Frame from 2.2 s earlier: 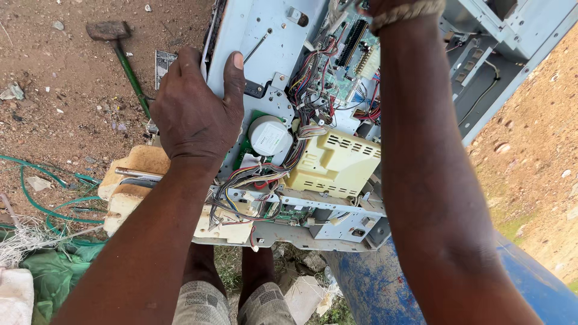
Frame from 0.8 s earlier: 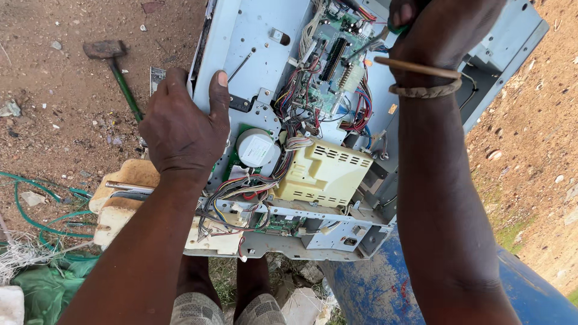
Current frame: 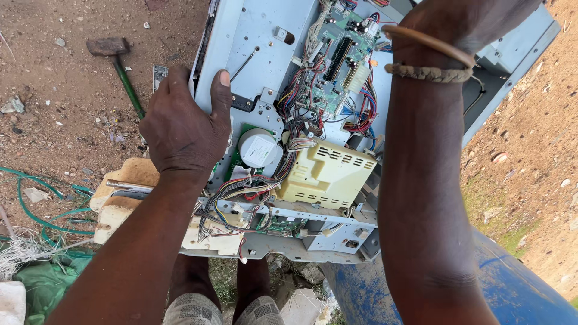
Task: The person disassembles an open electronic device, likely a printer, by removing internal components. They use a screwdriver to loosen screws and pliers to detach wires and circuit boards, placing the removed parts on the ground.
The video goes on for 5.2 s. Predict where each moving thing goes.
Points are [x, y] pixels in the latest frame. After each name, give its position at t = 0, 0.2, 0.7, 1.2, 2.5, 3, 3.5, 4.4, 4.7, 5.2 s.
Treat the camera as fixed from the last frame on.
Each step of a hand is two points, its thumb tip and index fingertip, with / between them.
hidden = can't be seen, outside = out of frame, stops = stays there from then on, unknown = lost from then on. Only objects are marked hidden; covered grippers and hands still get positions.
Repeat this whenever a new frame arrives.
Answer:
open printer chassis: [330, 113] [328, 104] [335, 89] [329, 78] [326, 85] [336, 79] [331, 87] [329, 92] [327, 98] [338, 94]
left hand: [224, 78]/[186, 77] [227, 77]/[186, 69] [221, 70]/[182, 66] [214, 62]/[181, 71] [202, 53]/[168, 62] [200, 56]/[163, 60] [202, 62]/[168, 66] [204, 63]/[168, 67] [203, 66]/[168, 73] [198, 52]/[162, 61]

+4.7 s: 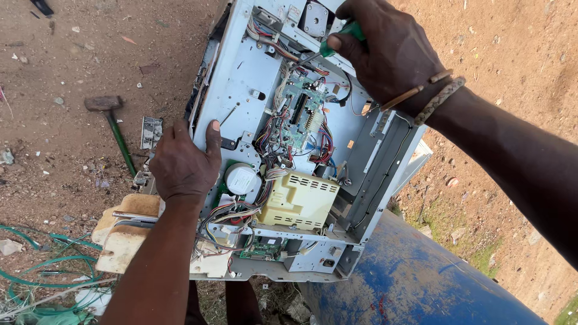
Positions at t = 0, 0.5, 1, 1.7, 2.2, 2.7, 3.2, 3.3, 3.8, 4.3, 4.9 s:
green-handled screwdriver: [331, 47] [329, 58] [333, 50] [339, 40] [374, 71] [364, 150] [263, 168] [267, 161] [283, 171] [268, 136] [265, 139]
open printer chassis: [303, 140] [310, 136] [316, 139] [316, 138] [315, 136] [311, 139] [314, 142] [316, 144] [313, 143] [310, 141] [310, 140]
left hand: [213, 124]/[185, 129] [211, 114]/[181, 121] [211, 114]/[182, 118] [211, 114]/[182, 118] [211, 115]/[182, 122] [210, 116]/[182, 126] [212, 117]/[181, 122] [212, 116]/[182, 122] [209, 117]/[180, 124] [210, 117]/[179, 123] [211, 115]/[178, 118]
right hand: [330, 43]/[347, 31] [332, 64]/[344, 57] [340, 59]/[341, 35] [310, 47]/[327, 27] [353, 65]/[360, 59] [354, 139]/[360, 131] [271, 176]/[261, 141] [273, 158]/[261, 129] [288, 163]/[272, 149] [270, 141]/[264, 117] [278, 142]/[259, 118]

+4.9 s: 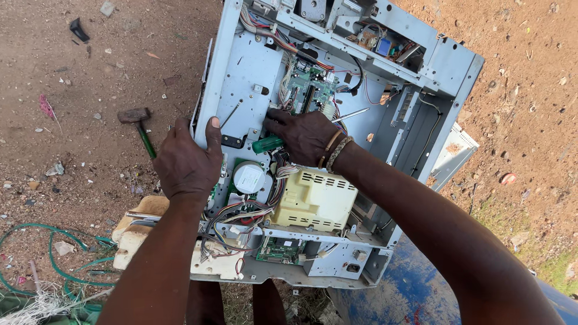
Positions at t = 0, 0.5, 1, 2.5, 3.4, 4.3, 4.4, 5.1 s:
green-handled screwdriver: [275, 142] [304, 170] [320, 140] [313, 178] [272, 130] [276, 137] [294, 136] [274, 146]
open printer chassis: [321, 140] [317, 138] [315, 137] [299, 143] [285, 136] [283, 145] [287, 140] [293, 148]
left hand: [217, 120]/[189, 125] [216, 118]/[191, 130] [215, 119]/[191, 130] [206, 115]/[183, 121] [212, 129]/[185, 107] [211, 131]/[185, 110] [211, 133]/[183, 113] [207, 133]/[183, 120]
right hand: [289, 144]/[269, 120] [314, 170]/[291, 153] [303, 156]/[314, 137] [313, 189]/[318, 173] [288, 147]/[293, 131] [295, 146]/[300, 142] [294, 149]/[306, 154] [274, 156]/[295, 148]

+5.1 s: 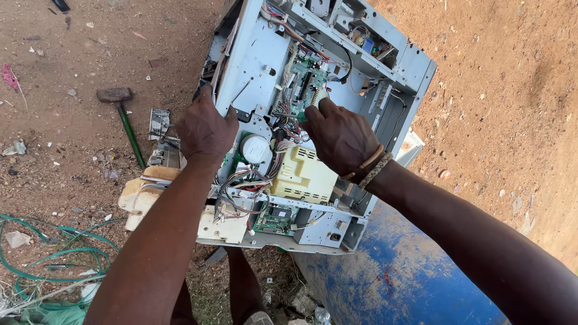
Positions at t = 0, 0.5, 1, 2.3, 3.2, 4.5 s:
green-handled screwdriver: [303, 118] [300, 129] [293, 126] [291, 118] [317, 116] [418, 137]
open printer chassis: [307, 126] [312, 126] [311, 123] [308, 124] [315, 124] [319, 125]
right hand: [304, 126]/[319, 121] [298, 140]/[302, 130] [303, 147]/[304, 138] [311, 131]/[311, 121] [319, 126]/[324, 111] [412, 139]/[413, 142]

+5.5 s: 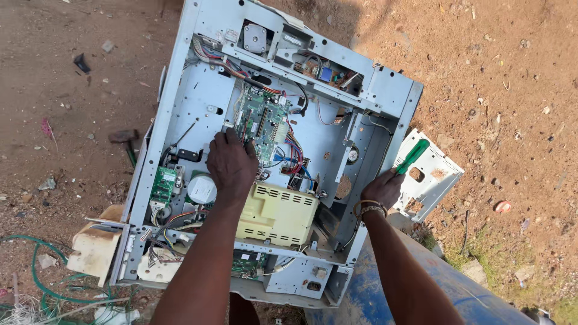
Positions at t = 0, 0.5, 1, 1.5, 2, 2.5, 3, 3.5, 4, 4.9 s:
large green circuit board: [263, 124] [267, 131] [263, 130] [259, 138] [253, 150] [265, 132] [266, 136] [253, 154] [249, 153] [259, 119]
left hand: [251, 147]/[234, 141] [248, 160]/[236, 149] [243, 153]/[232, 148] [236, 165]/[231, 161] [244, 187]/[234, 188] [242, 143]/[224, 131] [276, 132]/[267, 135] [249, 152]/[248, 151] [244, 142]/[244, 142] [183, 236]/[170, 222]

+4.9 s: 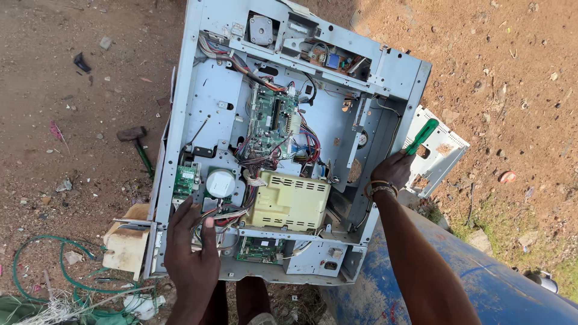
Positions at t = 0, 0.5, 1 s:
green-handled screwdriver: [416, 144] [387, 143] [281, 139]
open printer chassis: [287, 149] [307, 136] [242, 117]
left hand: [208, 223]/[195, 210] outside outside
right hand: [403, 147]/[404, 151] [379, 153]/[383, 159] [258, 135]/[268, 135]

